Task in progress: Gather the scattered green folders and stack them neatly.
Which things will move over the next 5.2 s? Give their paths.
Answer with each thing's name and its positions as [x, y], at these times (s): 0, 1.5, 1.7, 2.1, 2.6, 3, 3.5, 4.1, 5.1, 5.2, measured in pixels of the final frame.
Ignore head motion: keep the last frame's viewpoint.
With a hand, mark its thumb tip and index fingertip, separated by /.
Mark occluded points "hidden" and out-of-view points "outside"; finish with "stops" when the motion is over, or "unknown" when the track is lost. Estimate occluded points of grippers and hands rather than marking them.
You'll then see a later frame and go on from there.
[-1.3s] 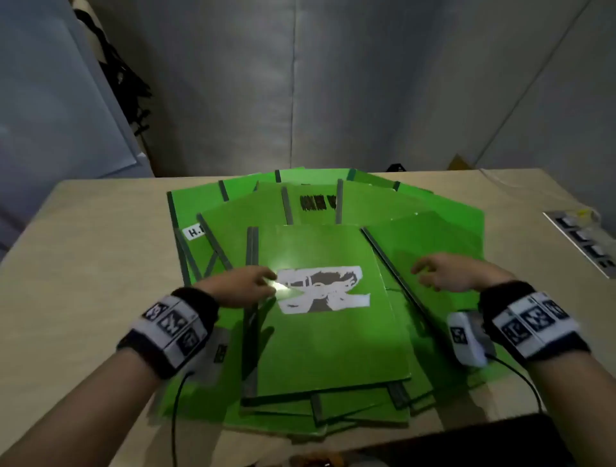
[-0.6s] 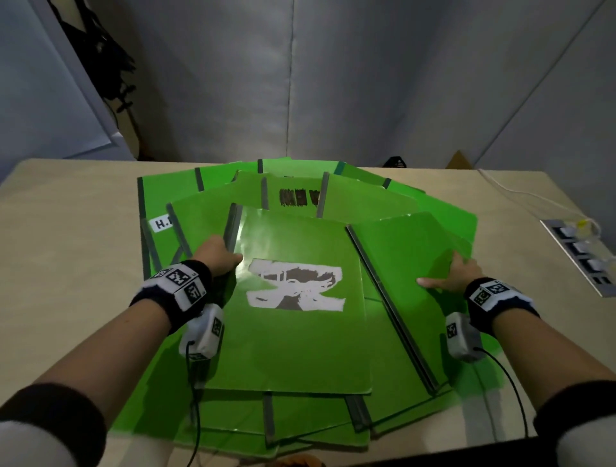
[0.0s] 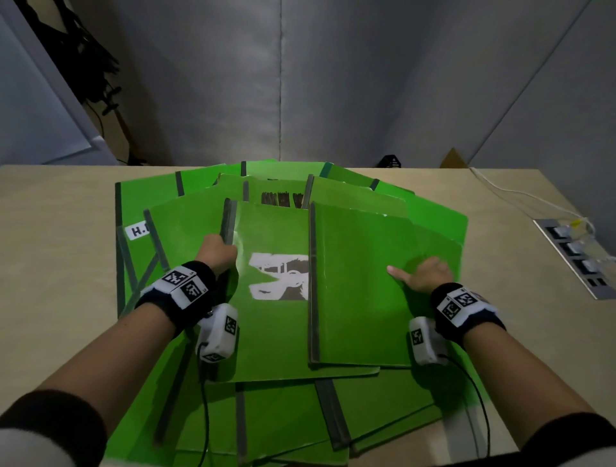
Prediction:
stack of green folders: [322, 294] [282, 311] [261, 308] [267, 308] [271, 329] [268, 334] [251, 307] [248, 323] [250, 307] [250, 308]
left hand: [229, 252]/[231, 255] [226, 266]/[209, 261] [200, 270]/[169, 253] [208, 264]/[200, 249] [225, 287]/[220, 263] [233, 282]/[210, 262] [204, 249]/[189, 243] [205, 260]/[194, 255] [190, 263]/[190, 252] [189, 265]/[187, 252]
right hand: [382, 264]/[428, 272] [352, 278]/[370, 283] [346, 286]/[373, 277] [362, 278]/[371, 279] [363, 249]/[374, 255] [321, 268]/[353, 276] [345, 251]/[378, 250] [328, 275]/[327, 276] [368, 303]/[407, 287] [370, 302]/[427, 286]

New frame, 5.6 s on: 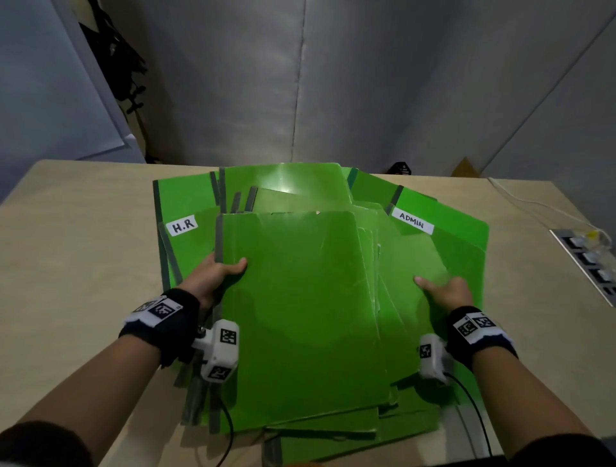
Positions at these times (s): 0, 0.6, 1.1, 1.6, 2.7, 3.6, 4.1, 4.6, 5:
stack of green folders: [300, 310] [301, 314] [310, 324] [303, 336] [309, 314] [300, 306] [298, 309] [304, 302] [304, 304]
green folder labeled ADMIN: [454, 258] [454, 258] [454, 258] [454, 258] [454, 258] [454, 258] [454, 258] [416, 268] [395, 260]
left hand: [247, 267]/[237, 256] [254, 264]/[221, 249] [265, 276]/[247, 269] [257, 287]/[238, 266] [258, 275]/[247, 280] [238, 265]/[217, 255] [242, 280]/[219, 249] [249, 272]/[232, 244] [250, 274]/[235, 250]
right hand: [402, 276]/[433, 293] [389, 275]/[399, 277] [397, 274]/[387, 276] [356, 284]/[374, 282] [365, 276]/[390, 272] [385, 277]/[385, 277] [381, 278]/[384, 273] [405, 299]/[461, 301] [393, 291]/[427, 282]

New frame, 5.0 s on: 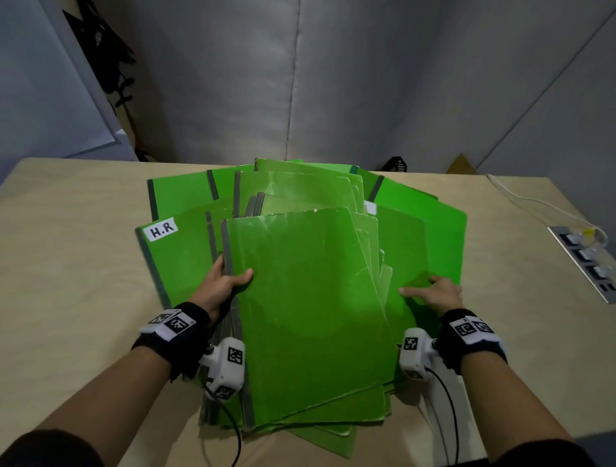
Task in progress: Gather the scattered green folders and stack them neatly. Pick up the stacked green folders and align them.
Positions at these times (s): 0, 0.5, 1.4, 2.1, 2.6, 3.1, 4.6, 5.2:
stack of green folders: [308, 306] [312, 313] [321, 315] [310, 314] [301, 315] [345, 177] [394, 242] [389, 235]
green folder labeled H.R: [183, 258] [183, 258] [196, 252] hidden hidden hidden hidden hidden
left hand: [253, 278]/[236, 252] [259, 284]/[250, 262] [191, 263]/[167, 237] [250, 261]/[225, 249] [258, 304]/[229, 251] [271, 185]/[241, 150] [314, 122]/[332, 99] [298, 90]/[326, 105]
right hand: [397, 292]/[430, 282] [367, 257]/[387, 268] [362, 289]/[391, 281] [356, 289]/[387, 276] [348, 287]/[385, 270] [411, 205]/[459, 172] [541, 148]/[533, 148] [510, 173]/[477, 183]

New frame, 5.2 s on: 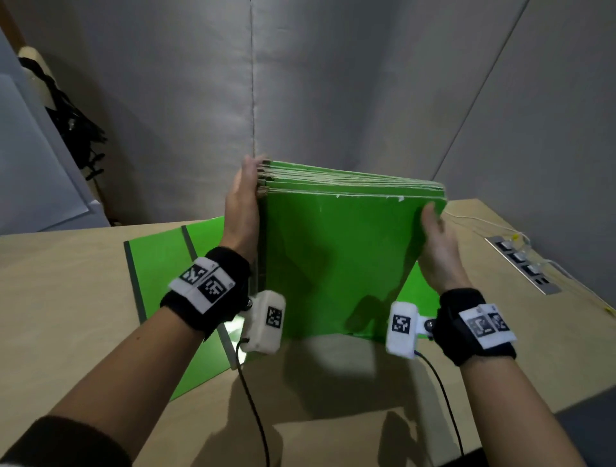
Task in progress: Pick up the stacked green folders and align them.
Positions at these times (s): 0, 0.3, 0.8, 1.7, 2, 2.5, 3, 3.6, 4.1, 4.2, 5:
stack of green folders: [342, 255] [339, 259] [347, 267] [351, 272] [318, 266] [307, 269] [314, 267] [323, 287] [320, 307] [319, 303] [326, 218]
long bright green folder: [171, 289] [171, 289] [171, 289] [194, 282] [226, 272] hidden hidden hidden hidden hidden hidden
long bright green folder: [209, 237] [209, 237] [209, 237] [232, 280] [236, 257] hidden hidden hidden hidden hidden hidden
long pale green folder: [265, 220] [265, 220] [265, 220] [265, 220] [259, 214] [250, 200] [260, 200] [262, 216] [254, 235] [254, 229] [307, 103]
left hand: [254, 155]/[278, 163] [304, 268]/[275, 244] [296, 263]/[280, 254] [225, 287]/[186, 267] [241, 277]/[223, 259] [259, 254]/[242, 267] [281, 250]/[271, 272] [295, 280]/[276, 301] [294, 296]/[252, 292] [288, 298]/[246, 286] [277, 231]/[230, 204]
right hand: [417, 196]/[405, 208] [359, 290]/[370, 267] [373, 272]/[397, 273] [380, 274]/[409, 277] [346, 267]/[373, 269] [328, 261]/[357, 258] [343, 264]/[366, 267] [350, 282]/[374, 292] [344, 301]/[373, 303] [345, 296]/[372, 298] [359, 258]/[373, 232]

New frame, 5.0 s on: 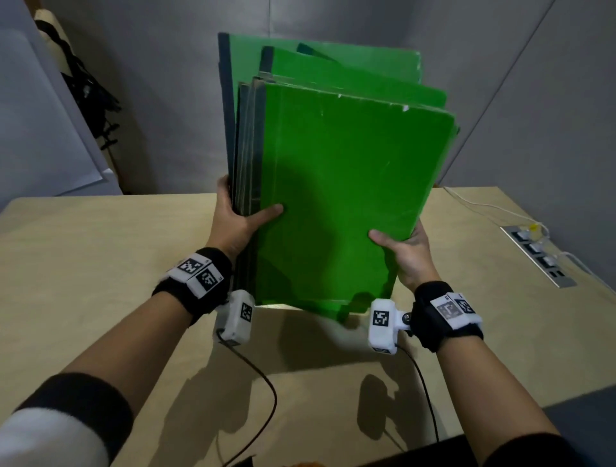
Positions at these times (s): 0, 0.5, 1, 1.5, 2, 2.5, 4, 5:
stack of green folders: [337, 193] [330, 196] [328, 203] [323, 231] [328, 231] [326, 227] [331, 204] [330, 203]
long pale green folder: [322, 53] [325, 36] [349, 52] hidden hidden hidden hidden hidden
left hand: [285, 202]/[240, 174] [274, 202]/[236, 163] [269, 215]/[241, 155] [279, 217]/[247, 173] [274, 171]/[224, 105] [257, 91]/[254, 82] [285, 214]/[268, 177] [286, 223]/[274, 200]
right hand: [367, 234]/[384, 210] [365, 240]/[392, 196] [364, 239]/[387, 198] [374, 224]/[401, 186] [434, 144]/[458, 130] [451, 97]/[425, 119] [366, 224]/[384, 200] [354, 258]/[365, 234]

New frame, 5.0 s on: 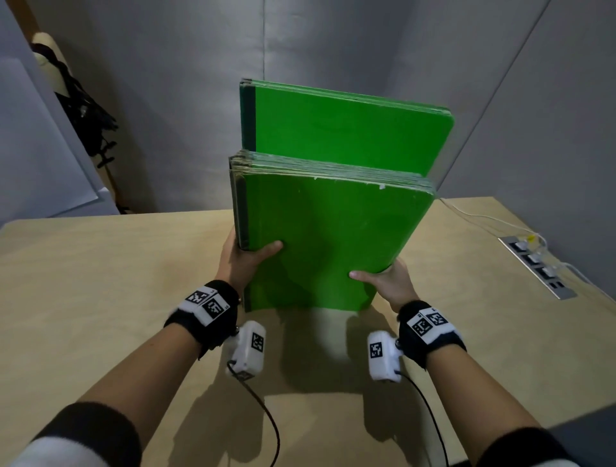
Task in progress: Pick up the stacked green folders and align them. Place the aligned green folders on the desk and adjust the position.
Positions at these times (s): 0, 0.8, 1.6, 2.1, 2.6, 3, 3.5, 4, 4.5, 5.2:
stack of green folders: [325, 221] [326, 226] [321, 224] [322, 226] [324, 224] [313, 214] [189, 240] [89, 297] [67, 306] [67, 300]
left hand: [282, 243]/[269, 220] [284, 257]/[265, 222] [282, 253]/[267, 232] [293, 263]/[276, 235] [288, 260]/[271, 233] [275, 252]/[261, 228] [133, 246]/[134, 263] [40, 306]/outside [12, 310]/[4, 323] [19, 301]/outside
right hand: [351, 276]/[362, 251] [358, 270]/[363, 241] [347, 274]/[360, 247] [346, 275]/[359, 249] [346, 276]/[358, 250] [339, 265]/[352, 237] [231, 264]/[249, 241] [123, 297]/[173, 286] [104, 302]/[143, 301] [99, 298]/[166, 286]

